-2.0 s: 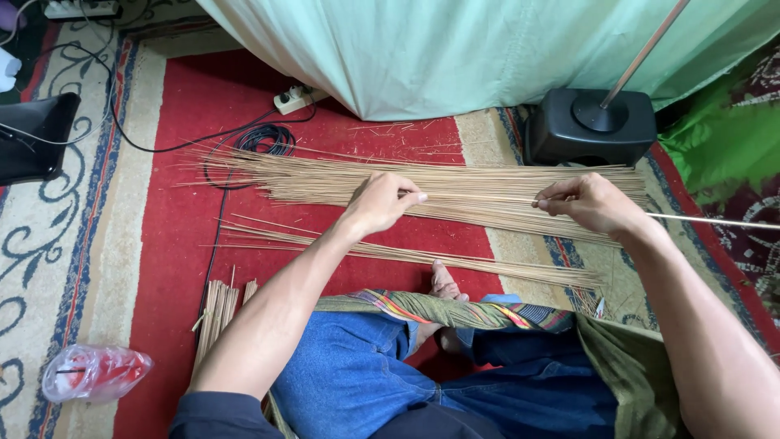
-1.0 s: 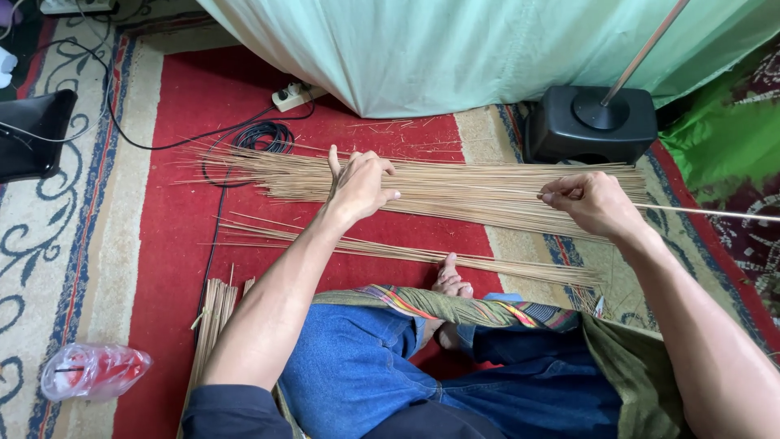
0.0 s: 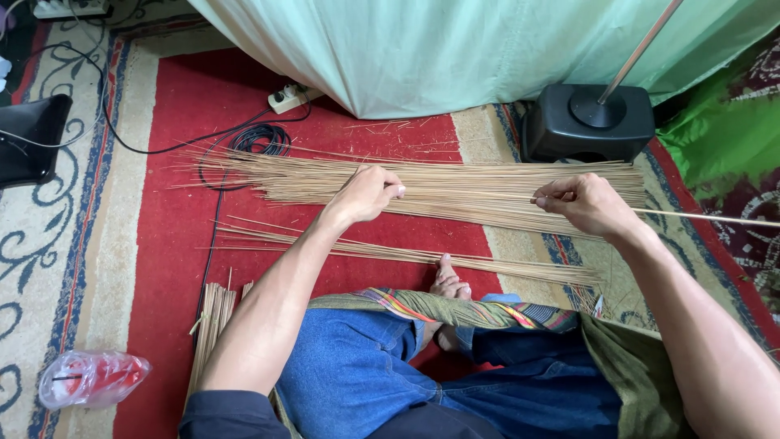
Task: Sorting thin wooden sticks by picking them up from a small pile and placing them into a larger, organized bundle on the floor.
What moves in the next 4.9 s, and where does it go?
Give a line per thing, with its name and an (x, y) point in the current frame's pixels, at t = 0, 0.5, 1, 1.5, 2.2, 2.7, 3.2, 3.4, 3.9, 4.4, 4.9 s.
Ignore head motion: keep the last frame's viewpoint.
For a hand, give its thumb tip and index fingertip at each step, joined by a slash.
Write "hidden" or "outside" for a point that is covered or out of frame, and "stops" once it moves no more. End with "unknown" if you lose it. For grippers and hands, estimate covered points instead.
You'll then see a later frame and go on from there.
thin wooden stick: (526, 199) (529, 185) (537, 192) (540, 187) (544, 210) (532, 226) (508, 228) (503, 228) (499, 206) (509, 206) (518, 189)
left hand: (396, 192)/(401, 200) (397, 174)/(403, 183) (384, 178)/(378, 181) (388, 170)/(383, 172) (388, 194)/(382, 200) (426, 231)/(432, 218) (431, 230)/(435, 234) (426, 227)/(430, 235) (423, 203)/(432, 208) (401, 197)/(406, 204) (395, 181)/(401, 186)
right hand: (539, 207)/(536, 199) (538, 197)/(536, 188) (562, 204)/(561, 200) (568, 201)/(566, 197) (566, 218)/(556, 217) (543, 230)/(537, 236) (517, 231)/(511, 241) (509, 229)/(504, 240) (507, 211)/(505, 227) (522, 207)/(514, 220) (532, 192)/(523, 204)

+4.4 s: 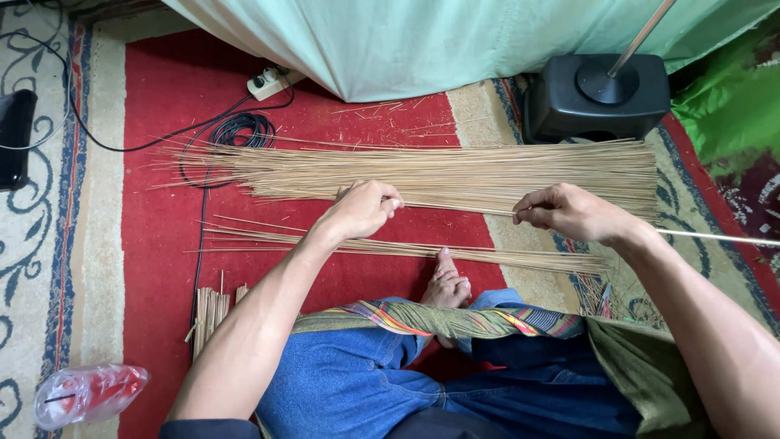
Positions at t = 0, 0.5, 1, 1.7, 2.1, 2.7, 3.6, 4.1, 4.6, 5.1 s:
thin wooden stick: (512, 213) (521, 195) (530, 189) (504, 220) (511, 206) (508, 204) (508, 208) (499, 213) (493, 211) (486, 216)
left hand: (394, 204)/(400, 210) (385, 188)/(393, 193) (376, 175)/(379, 184) (441, 215)/(446, 209) (411, 194)/(421, 199) (408, 195)/(415, 198) (416, 211)/(421, 206) (418, 211)/(422, 209) (411, 210)/(414, 217) (407, 218)/(409, 224)
right hand: (526, 216)/(517, 229) (537, 199)/(528, 212) (550, 196)/(540, 206) (515, 223)/(504, 232) (523, 209)/(512, 215) (517, 210)/(505, 211) (516, 212)/(515, 219) (504, 215)/(502, 216) (498, 214)/(496, 212) (496, 218)/(495, 219)

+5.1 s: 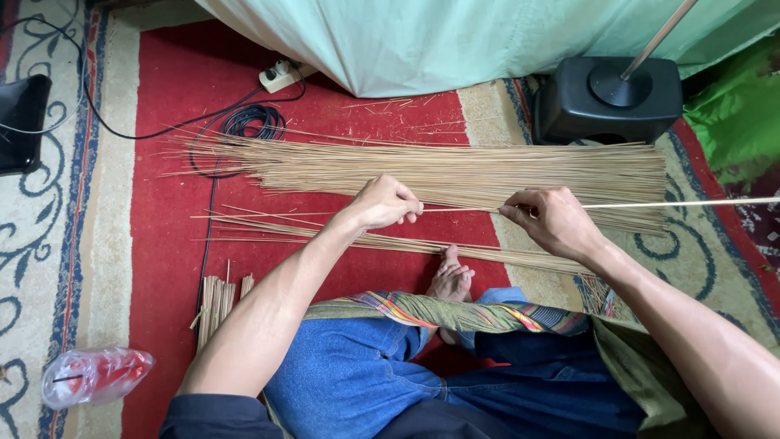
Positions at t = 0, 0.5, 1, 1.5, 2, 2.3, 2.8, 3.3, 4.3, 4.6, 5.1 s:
thin wooden stick: (497, 210) (485, 215) (445, 226) (416, 226) hidden hidden hidden hidden hidden hidden hidden
thin wooden stick: hidden hidden hidden hidden hidden hidden hidden (490, 181) (534, 188) (542, 186) (550, 164)
left hand: (417, 209)/(418, 216) (414, 206)/(416, 217) (398, 233)/(383, 232) (387, 224)/(392, 225) (394, 230)/(392, 217) (392, 208)/(400, 183) (394, 211)/(402, 182) (403, 184)/(408, 191) (370, 188)/(363, 195) (339, 167)/(323, 190) (331, 161)/(326, 183)
right hand: (507, 212)/(506, 213) (495, 222)/(496, 223) (497, 234)/(492, 237) (486, 234)/(479, 234) (492, 220)/(492, 215) (500, 205)/(494, 193) (501, 193)/(497, 196) (513, 185)/(518, 181) (565, 190)/(591, 219) (579, 190)/(607, 223) (590, 166)/(611, 200)

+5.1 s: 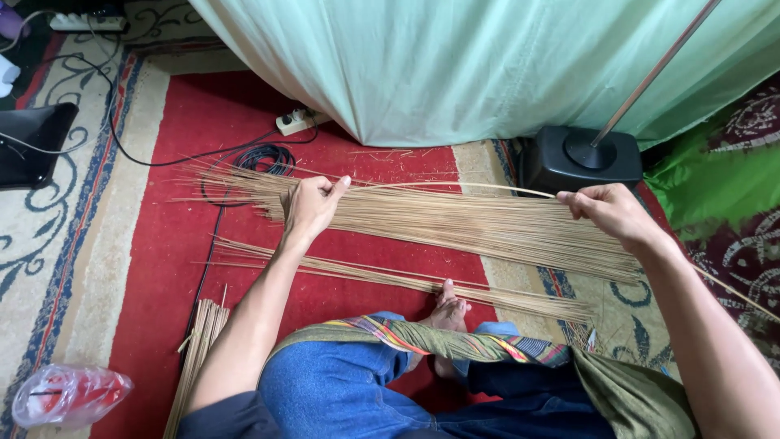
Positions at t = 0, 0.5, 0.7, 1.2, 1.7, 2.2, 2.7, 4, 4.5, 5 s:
thin wooden stick: (530, 191) (525, 193) (522, 192) (523, 217) (518, 232) (502, 246) (497, 244) (400, 229) (412, 236) (445, 229)
left hand: (347, 179)/(340, 199) (334, 173)/(326, 197) (344, 185)/(336, 210) (373, 209)/(348, 235) (407, 228)/(402, 233) (417, 242)/(413, 254) (420, 239)/(408, 251) (393, 232)/(390, 234) (402, 238)/(411, 237) (394, 233)/(399, 228)
right hand: (563, 196)/(580, 225) (555, 198)/(575, 228) (556, 198)/(578, 227) (562, 215)/(574, 239) (526, 236)/(537, 254) (485, 247)/(499, 263) (501, 244)/(514, 256) (521, 242)/(518, 243) (499, 250)/(499, 258) (520, 243)/(517, 242)

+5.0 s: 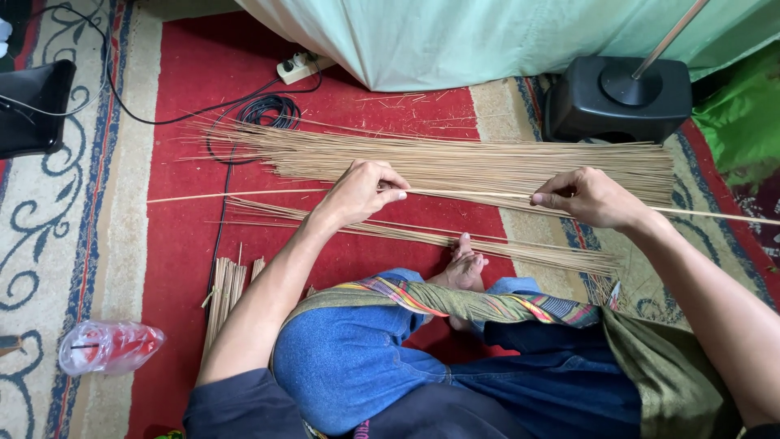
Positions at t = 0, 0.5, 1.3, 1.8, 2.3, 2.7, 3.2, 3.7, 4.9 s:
thin wooden stick: (457, 191) (461, 208) (455, 207) (446, 206) (451, 210) (451, 217) (446, 206) (432, 204) (490, 222)
left hand: (401, 198)/(407, 191) (422, 213)/(410, 213) (410, 208)/(405, 208) (410, 204)/(401, 208) (408, 211)/(402, 212) (414, 218)/(406, 219) (411, 209)/(408, 210) (411, 209)/(408, 210) (421, 215)/(425, 220)
right hand: (539, 204)/(536, 203) (522, 215)/(520, 215) (519, 214)/(517, 213) (512, 216)/(510, 216) (515, 216)/(513, 220) (518, 220)/(516, 225) (518, 214)/(515, 219) (514, 213)/(512, 213) (485, 226)/(488, 236)

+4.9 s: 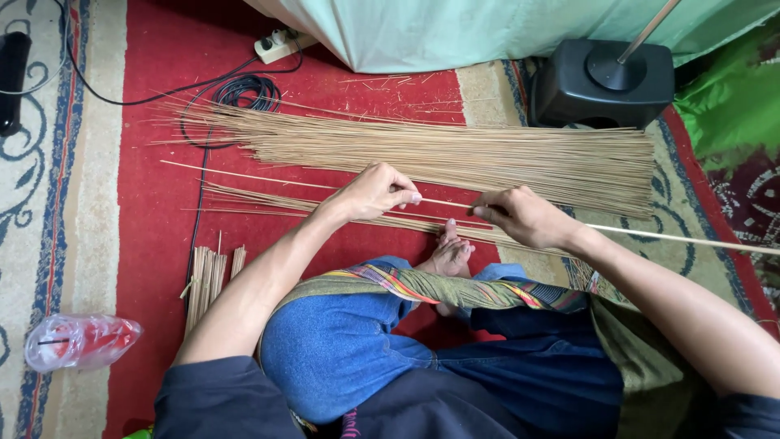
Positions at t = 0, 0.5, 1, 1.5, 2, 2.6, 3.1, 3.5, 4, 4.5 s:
thin wooden stick: (481, 209) (498, 191) (486, 207) (406, 166) (403, 194) hidden hidden hidden hidden hidden
thin wooden stick: hidden hidden hidden hidden hidden hidden hidden (454, 173) (500, 162) (518, 171)
left hand: (412, 199)/(416, 204) (384, 182)/(386, 180) (339, 196)/(342, 195) (412, 173)/(411, 176) (405, 197)/(406, 199) (410, 189)/(412, 177) (392, 192)/(407, 168) (390, 171)/(400, 163) (408, 143)/(407, 152) (440, 161)/(434, 160)
right hand: (477, 212)/(480, 223) (513, 195)/(512, 209) (529, 214)/(525, 214) (486, 182)/(482, 182) (482, 211)/(480, 211) (479, 202)/(481, 195) (488, 183)/(486, 179) (488, 184)/(488, 183) (495, 159)/(506, 175) (507, 171)/(510, 175)

